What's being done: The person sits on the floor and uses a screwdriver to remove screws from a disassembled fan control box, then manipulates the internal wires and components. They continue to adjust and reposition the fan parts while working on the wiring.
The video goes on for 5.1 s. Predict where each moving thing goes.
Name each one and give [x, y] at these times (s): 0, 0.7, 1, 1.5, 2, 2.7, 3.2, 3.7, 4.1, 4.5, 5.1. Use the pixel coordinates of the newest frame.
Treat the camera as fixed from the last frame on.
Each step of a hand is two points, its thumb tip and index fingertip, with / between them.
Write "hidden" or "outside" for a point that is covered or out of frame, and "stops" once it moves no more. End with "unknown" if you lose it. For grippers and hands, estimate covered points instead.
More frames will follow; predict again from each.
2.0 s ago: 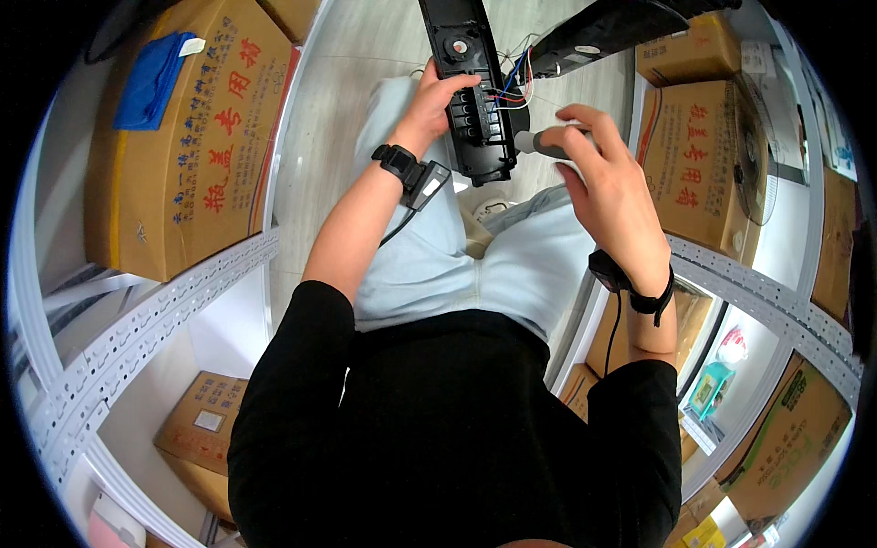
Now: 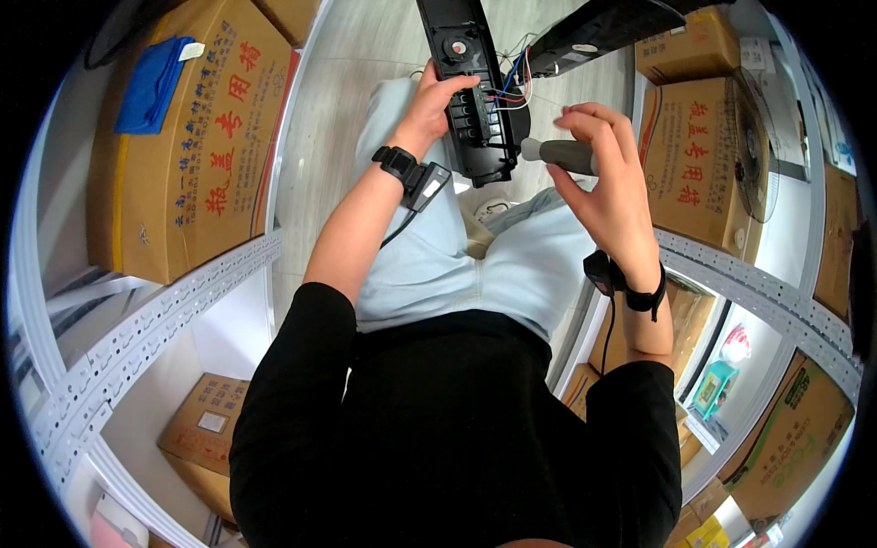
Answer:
gray-handled screwdriver: [537, 151] [587, 107] [589, 82] [594, 88] [485, 75] [501, 11] [488, 114] [480, 112] [552, 117] [498, 118] [526, 100]
black plastic control box cover: [469, 85] [472, 86] [484, 90] [485, 92] [483, 97] [479, 90] [463, 80] [454, 77] [440, 70] [428, 71] [438, 66]
black push-button switch with wires: [476, 115] [477, 117] [480, 126] [480, 128] [478, 127] [473, 124] [467, 108] [466, 92] [516, 95] [496, 98] [503, 77]
left hand: [477, 79]/[465, 58] [483, 84]/[447, 30] [487, 79]/[486, 61] [480, 72]/[485, 71] [477, 73]/[482, 67] [474, 72]/[480, 67] [464, 65]/[431, 30] [453, 64]/[415, 39] [429, 59]/[389, 39] [410, 56]/[380, 38] [421, 55]/[388, 36]
right hand: [555, 155]/[565, 118] [612, 118]/[650, 104] [613, 92]/[652, 83] [622, 89]/[662, 83] [490, 87]/[488, 60] [496, 21]/[507, 5] [481, 125]/[498, 93] [475, 125]/[488, 92] [530, 122]/[541, 93] [493, 127]/[495, 98] [516, 105]/[521, 84]

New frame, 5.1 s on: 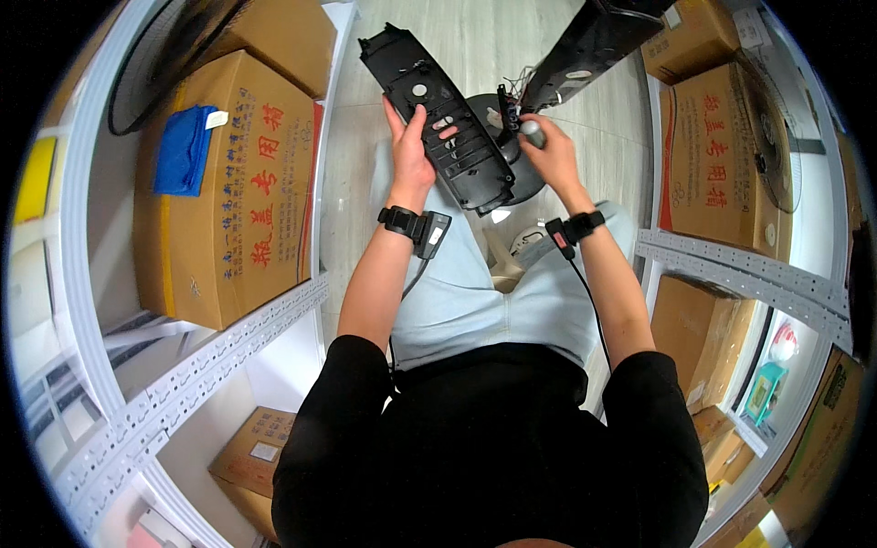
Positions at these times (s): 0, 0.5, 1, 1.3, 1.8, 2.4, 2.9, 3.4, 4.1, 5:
gray-handled screwdriver: [532, 133] [574, 136] [622, 121] [633, 101] [610, 60] [580, 67] [598, 58] [624, 73] [598, 93] [609, 83]
black plastic control box cover: [437, 118] [288, 152] [186, 219] [186, 224] stops
black pedestal fan body: [580, 58] [580, 58] [580, 58] [580, 58] [578, 46] [602, 24] [624, 25] [638, 47] [626, 60] [616, 67]
black push-button switch with wires: [508, 111] [499, 115] [499, 115] [499, 115] [499, 115] hidden hidden [544, 114] hidden [569, 126]
left hand: [421, 109]/[390, 91] [266, 136]/[251, 132] [171, 221]/[167, 227] [175, 224]/[175, 226] [167, 183]/[151, 188] [618, 19]/outside [632, 6]/outside [650, 23]/outside [644, 15]/outside outside
right hand: [523, 140]/[524, 117] [554, 127]/[558, 114] [596, 98]/[614, 88] [605, 68]/[650, 64] [576, 37]/[629, 36] [546, 49]/[625, 52] [563, 41]/[631, 38] [594, 71]/[628, 36] [585, 65]/[598, 76] [604, 62]/[593, 72]

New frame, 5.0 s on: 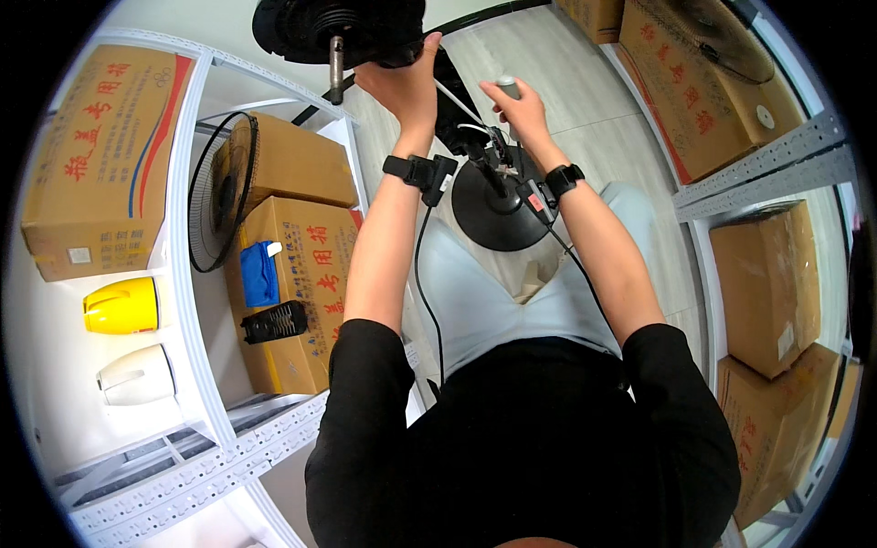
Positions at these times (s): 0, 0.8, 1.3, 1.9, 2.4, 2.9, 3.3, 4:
gray-handled screwdriver: [507, 93] [533, 160] [516, 159] [500, 155] stops
black pedestal fan body: [451, 99] [439, 98] [434, 90] [425, 74] stops
black push-button switch with wires: [500, 148] [497, 152] [493, 148] [492, 131] stops
white sleeved cable: [466, 112] [463, 116] [459, 106] [453, 91] stops
left hand: [438, 39]/[384, 39] [441, 98]/[414, 82] [446, 124]/[440, 138] [467, 121]/[468, 115] [466, 123]/[465, 115] [465, 121]/[467, 113] [472, 122]/[473, 115] [473, 125]/[476, 122]
right hand: [487, 83]/[494, 93] [554, 141]/[551, 144] [544, 160]/[541, 158] [511, 172]/[516, 165] [510, 174]/[512, 166] [504, 179]/[516, 162] [512, 161]/[506, 163] [502, 168]/[510, 161]

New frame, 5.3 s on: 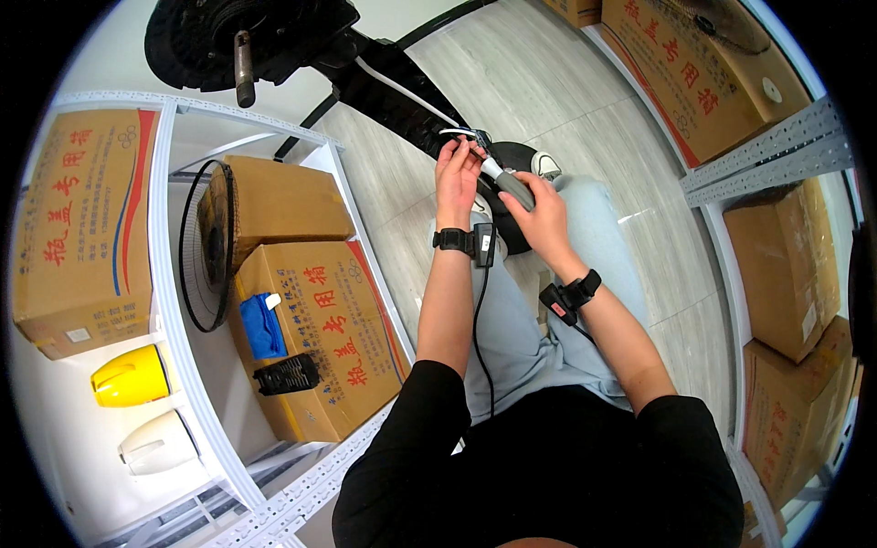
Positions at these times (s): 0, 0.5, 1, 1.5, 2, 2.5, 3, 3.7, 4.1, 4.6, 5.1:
gray-handled screwdriver: [495, 171] [497, 172] [498, 173] [498, 177] [496, 179] [501, 181] [505, 188] [507, 196] [492, 219] [497, 264] [515, 321]
small silver screw: hidden hidden hidden hidden hidden hidden hidden [436, 150] [403, 172] [335, 219] [315, 283]
left hand: [463, 144]/[464, 137] [462, 143]/[463, 136] [463, 144]/[463, 135] [463, 144]/[464, 134] [458, 145]/[452, 133] [448, 140]/[454, 135] [447, 142]/[456, 142] [430, 154]/[439, 146] [399, 185]/[408, 172] [326, 249]/[341, 223] [299, 313]/[308, 294]
right hand: [507, 192]/[518, 175] [506, 196]/[519, 174] [510, 186]/[508, 181] [508, 191]/[504, 190] [502, 197]/[502, 191] [507, 202]/[511, 186] [512, 207]/[513, 197] [517, 222]/[516, 197] [499, 249]/[500, 214] [515, 303]/[511, 259] [537, 362]/[544, 314]

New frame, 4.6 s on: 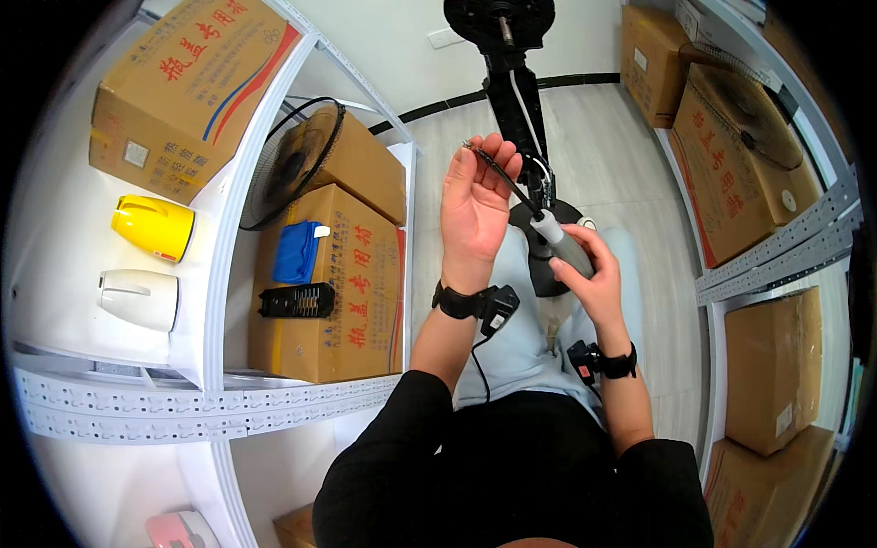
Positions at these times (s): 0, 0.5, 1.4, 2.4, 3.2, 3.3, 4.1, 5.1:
gray-handled screwdriver: [550, 230] [559, 251] [575, 267] [580, 274] [586, 277] [582, 276] [582, 275] [575, 271]
small silver screw: [466, 144] [456, 153] [457, 165] [459, 166] [444, 158] [449, 161] stops
left hand: [457, 153]/[475, 143] [436, 164]/[456, 151] [445, 175]/[461, 160] [441, 174]/[465, 156] [423, 167]/[446, 149] [423, 169]/[448, 150] [423, 172]/[455, 161] [438, 166]/[465, 160]
right hand: [553, 263]/[559, 231] [566, 291]/[580, 252] [584, 301]/[600, 273] [589, 319]/[614, 286] [600, 329]/[626, 298] [597, 328]/[624, 297] [595, 327]/[622, 296] [593, 318]/[613, 286]

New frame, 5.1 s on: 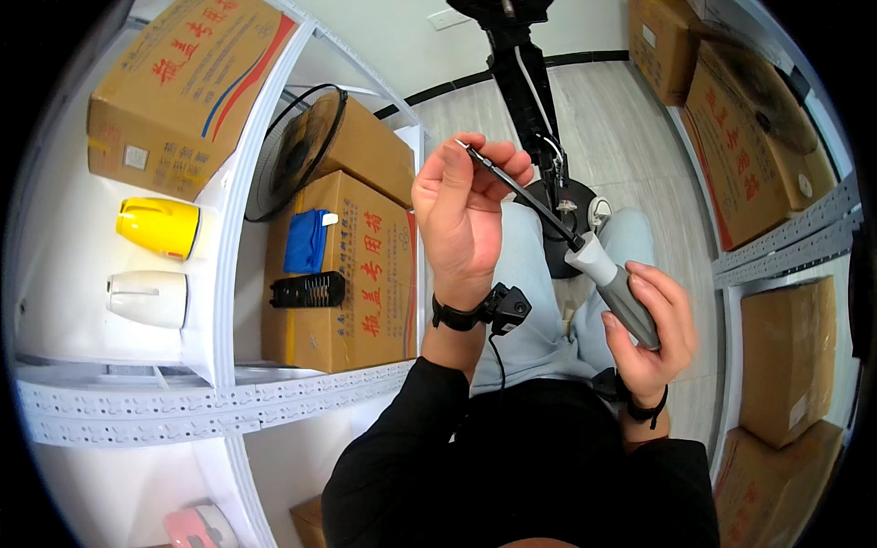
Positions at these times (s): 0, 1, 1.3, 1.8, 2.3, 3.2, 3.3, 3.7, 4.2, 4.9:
gray-handled screwdriver: [593, 260] [573, 197] [572, 198] [598, 180] [610, 183] [611, 181] [614, 181] [615, 180] [616, 185] [604, 194]
black push-button switch with wires: [563, 169] [563, 169] [563, 169] [563, 169] [563, 169] [564, 177] [564, 176] [565, 190] stops
white sleeved cable: [543, 114] [543, 114] [543, 114] [543, 114] [543, 114] [548, 119] [548, 117] [552, 122] [558, 124] [556, 132]
left hand: [446, 149]/[475, 141] [308, 246]/[307, 246] [309, 250]/[310, 248] [365, 172]/[371, 168] [541, 153]/[542, 155] [536, 145]/[540, 149] [538, 145]/[542, 149] [544, 160]/[548, 165] [541, 160]/[551, 158] [546, 168]/[554, 162]
right hand: [611, 311]/[634, 279] [595, 204]/[583, 202] [592, 205]/[581, 203] [614, 198]/[598, 190] [616, 202]/[607, 194] [617, 200]/[607, 188] [619, 199]/[609, 188] [621, 200]/[610, 189] [621, 204]/[612, 192] [610, 206]/[603, 200]

